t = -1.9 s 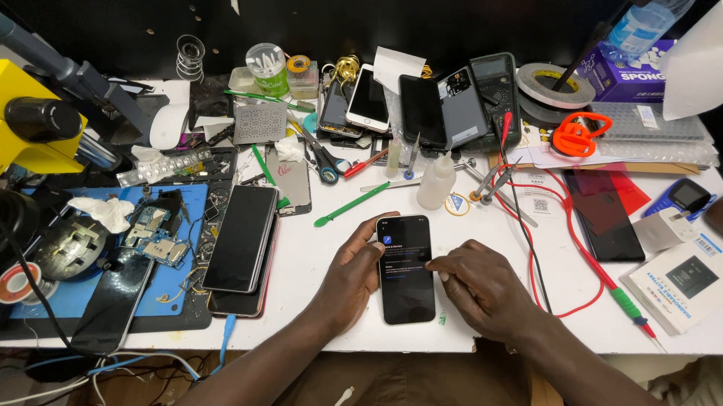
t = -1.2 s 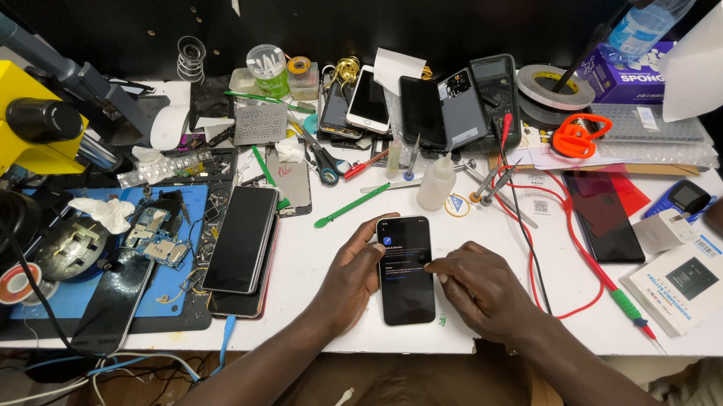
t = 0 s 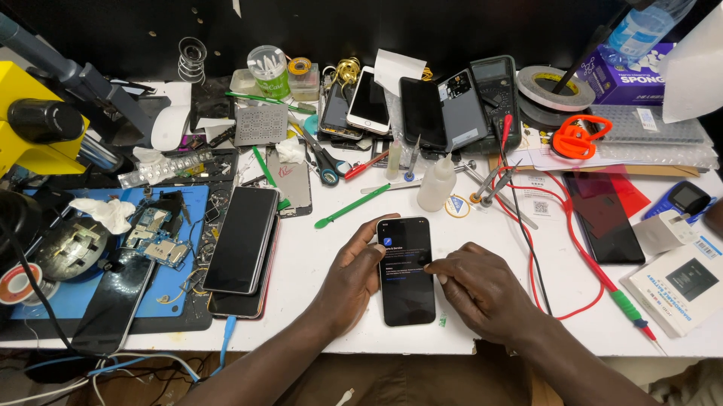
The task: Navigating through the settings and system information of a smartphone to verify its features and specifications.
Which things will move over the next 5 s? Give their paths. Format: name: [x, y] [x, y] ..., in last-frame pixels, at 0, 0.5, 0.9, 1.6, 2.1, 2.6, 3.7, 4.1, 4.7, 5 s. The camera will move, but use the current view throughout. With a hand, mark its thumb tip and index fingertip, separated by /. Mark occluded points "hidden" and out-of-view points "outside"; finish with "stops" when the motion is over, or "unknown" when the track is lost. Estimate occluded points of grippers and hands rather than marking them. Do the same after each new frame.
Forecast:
left hand: [383, 246]/[401, 218] [394, 281]/[394, 209] [391, 284]/[395, 210] [398, 277]/[396, 211] [403, 271]/[396, 210] [393, 271]/[398, 211] stops

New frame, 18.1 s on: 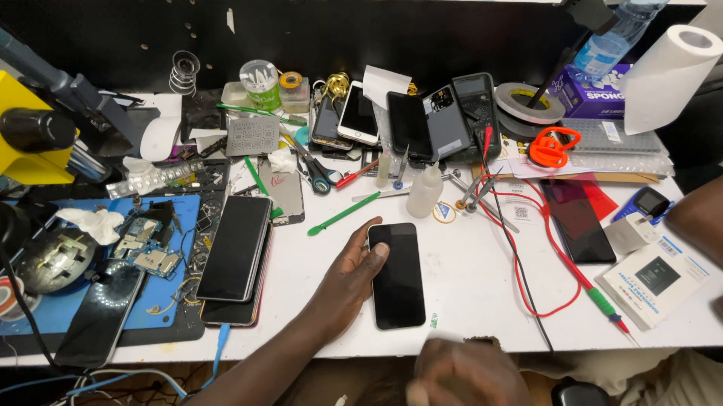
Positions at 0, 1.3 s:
left hand: [380, 244]/[385, 216] [400, 298]/[372, 247]
right hand: [402, 380]/[432, 397] [385, 304]/[396, 258]

